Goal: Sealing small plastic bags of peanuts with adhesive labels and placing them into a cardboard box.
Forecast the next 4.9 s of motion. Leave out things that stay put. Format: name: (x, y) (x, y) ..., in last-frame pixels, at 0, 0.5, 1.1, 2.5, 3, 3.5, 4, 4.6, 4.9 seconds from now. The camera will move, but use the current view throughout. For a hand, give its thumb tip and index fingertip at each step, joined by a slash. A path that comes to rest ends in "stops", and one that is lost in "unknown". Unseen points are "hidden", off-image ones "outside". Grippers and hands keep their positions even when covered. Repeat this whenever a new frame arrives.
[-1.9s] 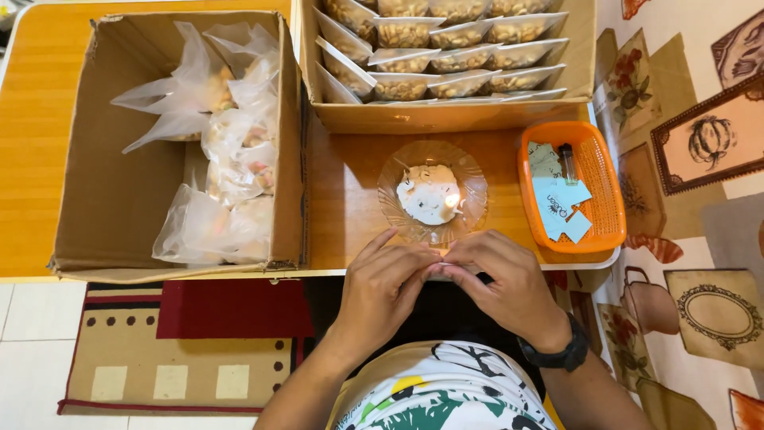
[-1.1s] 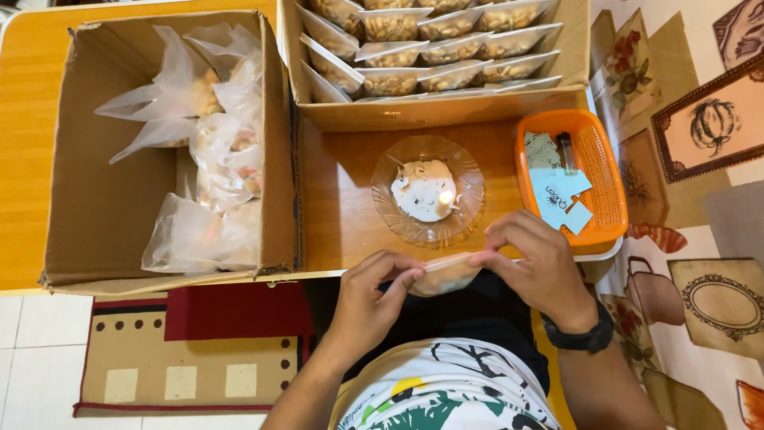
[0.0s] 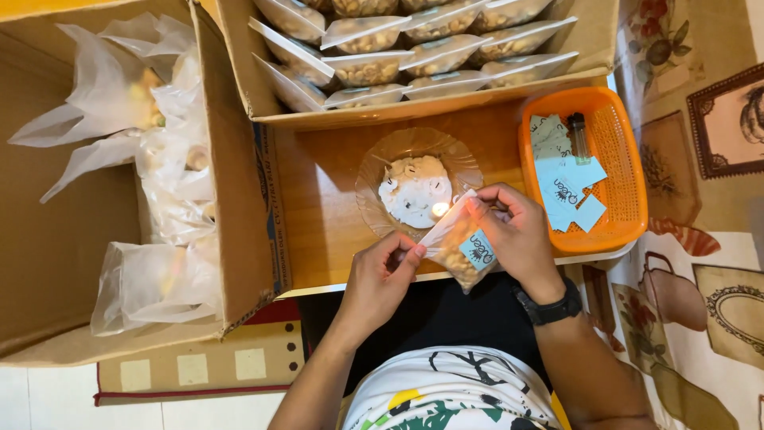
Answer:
small clear peanut bag with blue label: (463, 242) (456, 247) (451, 257) (454, 327) (446, 358) (439, 358) (427, 301) (408, 254) (409, 250)
left hand: (422, 250)/(418, 266) (415, 255)/(411, 272) (406, 268)/(403, 283) (442, 332)/(452, 317) (436, 360)/(432, 356) (427, 363)/(412, 375) (413, 292)/(408, 240) (385, 243)/(386, 209) (387, 237)/(388, 203)
right hand: (472, 197)/(468, 200) (459, 203)/(459, 210) (443, 214)/(447, 219) (436, 326)/(421, 292) (456, 348)/(422, 321) (471, 336)/(437, 309) (461, 271)/(459, 269) (443, 229)/(443, 233) (445, 225)/(443, 230)

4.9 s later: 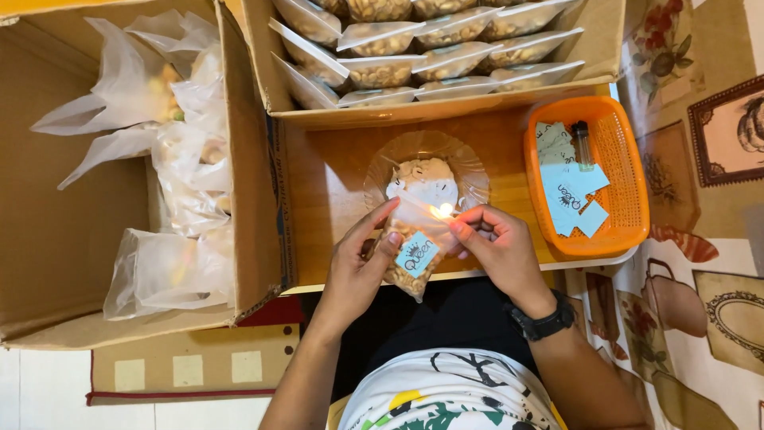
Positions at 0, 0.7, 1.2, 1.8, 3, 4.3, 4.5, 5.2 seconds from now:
small clear peanut bag with blue label: (417, 247) (429, 249) (438, 255) (448, 260) (448, 300) (433, 345) (433, 342) (435, 318)
left hand: (396, 233)/(397, 200) (410, 235)/(411, 202) (418, 239)/(420, 207) (430, 248)/(432, 213) (444, 315)/(438, 259) (422, 337)/(435, 337) (434, 327)/(424, 294) (414, 311)/(389, 268)
right hand: (452, 223)/(450, 229) (467, 229)/(463, 228) (478, 234)/(472, 233) (487, 243)/(481, 240) (468, 289)/(469, 280) (443, 342)/(449, 341) (432, 341)/(442, 326) (462, 299)/(477, 298)

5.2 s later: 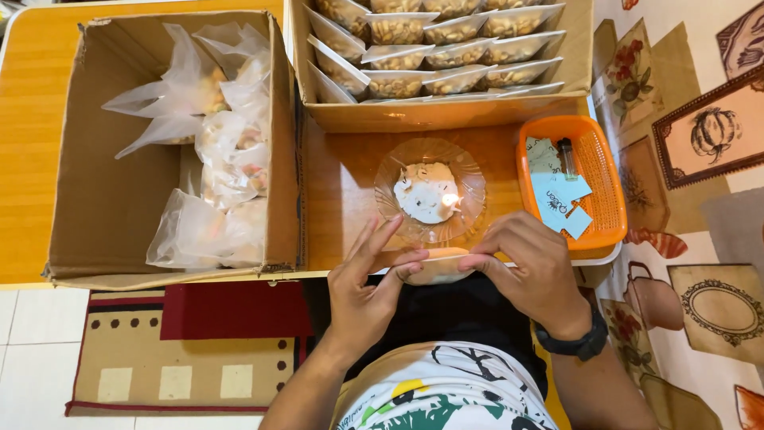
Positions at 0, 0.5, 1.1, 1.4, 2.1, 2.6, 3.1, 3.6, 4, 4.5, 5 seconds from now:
small clear peanut bag with blue label: (438, 266) (444, 269) (443, 271) (439, 276) (449, 266) (461, 243) (465, 227) (459, 231) (456, 237) (454, 241) (450, 261)
left hand: (420, 261)/(402, 216) (444, 268)/(436, 223) (425, 262)/(416, 225) (417, 262)/(406, 233) (424, 248)/(412, 222) (432, 242)/(432, 239) (429, 225)/(424, 237) (422, 235)/(415, 249) (421, 242)/(413, 256) (419, 252)/(409, 266) (438, 258)/(442, 251)
right hand: (461, 252)/(474, 255) (445, 278)/(454, 222) (467, 265)/(474, 222) (498, 242)/(500, 218) (501, 245)/(474, 226) (472, 208)/(473, 207) (470, 187)/(472, 189) (458, 193)/(462, 196) (452, 198)/(457, 201) (445, 205)/(451, 209) (444, 222)/(450, 222)

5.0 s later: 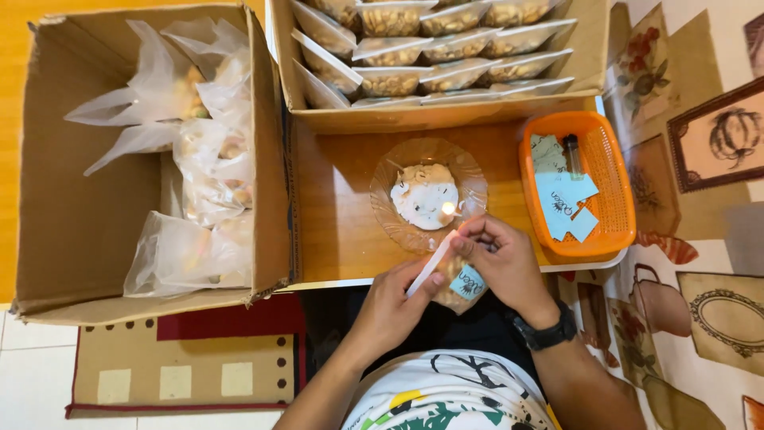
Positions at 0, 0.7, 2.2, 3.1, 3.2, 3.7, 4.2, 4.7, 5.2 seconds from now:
small clear peanut bag with blue label: (454, 278) (463, 320) (465, 298) (452, 276) (444, 270) (432, 250) (432, 244) (438, 248) (446, 253)
left hand: (442, 277)/(445, 268) (448, 318)/(457, 302) (458, 298)/(474, 283) (427, 279)/(425, 227) (446, 285)/(420, 218) (419, 239)/(411, 200) (423, 231)/(415, 196) (433, 237)/(424, 199) (443, 243)/(436, 203)
right hand: (446, 236)/(452, 234) (452, 299)/(440, 295) (468, 292)/(466, 281) (480, 246)/(478, 247) (466, 241)/(464, 241) (457, 221)/(454, 227) (462, 217)/(458, 222) (470, 221)/(466, 225) (481, 229)/(475, 232)

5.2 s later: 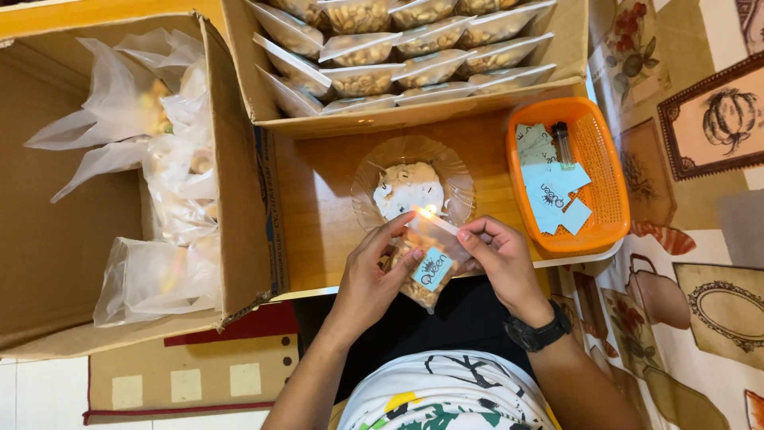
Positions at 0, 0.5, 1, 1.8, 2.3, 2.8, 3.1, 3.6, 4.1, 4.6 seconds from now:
small clear peanut bag with blue label: (427, 260) (435, 267) (442, 294) (420, 335) (412, 323) (416, 334) (417, 327) (423, 313) (436, 293) (449, 259)
left hand: (421, 252)/(413, 210) (433, 258)/(425, 215) (442, 299)/(440, 258) (412, 334)/(425, 314) (393, 323)/(402, 318) (406, 323)/(408, 298) (401, 321)/(405, 295) (384, 317)/(400, 294) (411, 284)/(407, 240) (419, 249)/(429, 251)
right hand: (464, 233)/(459, 235) (471, 241)/(466, 243) (455, 271)/(456, 255) (424, 332)/(426, 326) (428, 315)/(430, 306) (425, 327)/(426, 320) (431, 324)/(431, 316) (451, 296)/(457, 293) (467, 262)/(453, 258) (461, 211)/(455, 216)

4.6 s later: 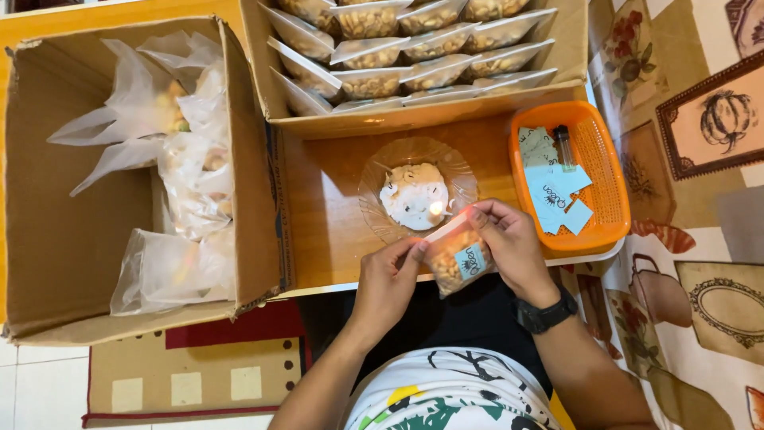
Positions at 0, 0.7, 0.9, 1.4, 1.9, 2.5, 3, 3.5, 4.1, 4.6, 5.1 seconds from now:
small clear peanut bag with blue label: (458, 254) (461, 235) (459, 233) (453, 238) (447, 250) (446, 260) (444, 284) (434, 314) (427, 309) (434, 324) (418, 269)
left hand: (429, 244)/(439, 246) (422, 227)/(425, 244) (422, 225)/(425, 245) (413, 235)/(418, 253) (406, 248)/(413, 266) (405, 268)/(409, 286) (424, 281)/(428, 279) (424, 312)/(422, 313) (410, 312)/(422, 293) (416, 315)/(429, 308) (400, 266)/(372, 215)
right hand: (470, 208)/(463, 213) (470, 191)/(466, 194) (467, 191)/(466, 193) (458, 196)/(457, 197) (448, 203)/(450, 205) (441, 212)/(443, 219) (441, 249)/(445, 246) (428, 305)/(426, 291) (451, 289)/(443, 289) (470, 309)/(454, 289) (448, 231)/(446, 234)

